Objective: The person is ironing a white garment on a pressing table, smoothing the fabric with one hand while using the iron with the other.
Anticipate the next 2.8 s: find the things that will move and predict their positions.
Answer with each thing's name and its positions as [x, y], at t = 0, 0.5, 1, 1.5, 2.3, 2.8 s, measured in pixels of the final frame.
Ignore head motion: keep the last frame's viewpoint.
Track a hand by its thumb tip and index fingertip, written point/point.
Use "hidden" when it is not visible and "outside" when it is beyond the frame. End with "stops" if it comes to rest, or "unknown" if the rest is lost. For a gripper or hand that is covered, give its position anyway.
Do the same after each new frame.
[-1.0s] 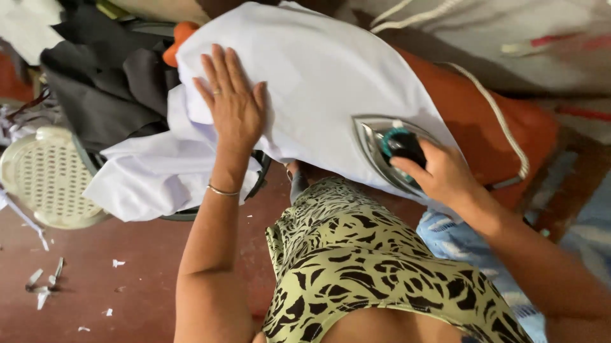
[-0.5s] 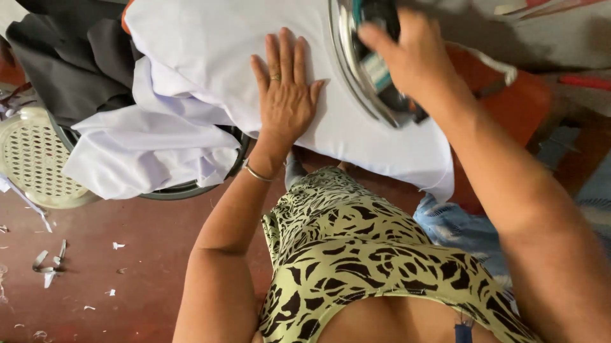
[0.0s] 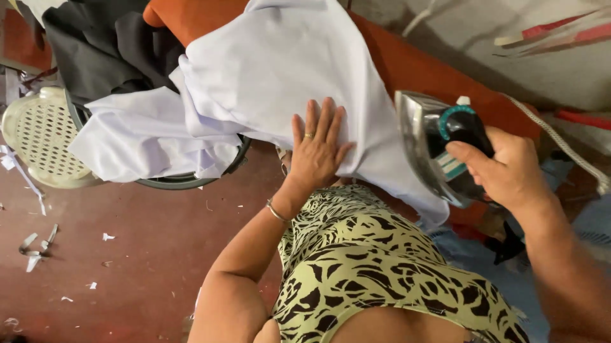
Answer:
black and teal steam iron: [441, 148] [332, 116] [489, 154] [563, 193] [556, 194] [580, 198]
white garment: [291, 95] [266, 81] [303, 78] [309, 81] [320, 84] [321, 86]
left hand: [350, 143]/[340, 109] [277, 100]/[281, 84] [359, 127]/[358, 85] outside [327, 61]/[305, 13] [328, 53]/[300, 1]
right hand: [451, 146]/[472, 171] [318, 97]/[352, 110] [490, 143]/[499, 155] [595, 173]/[586, 188] [602, 183]/[584, 189] [421, 189]/[439, 183]

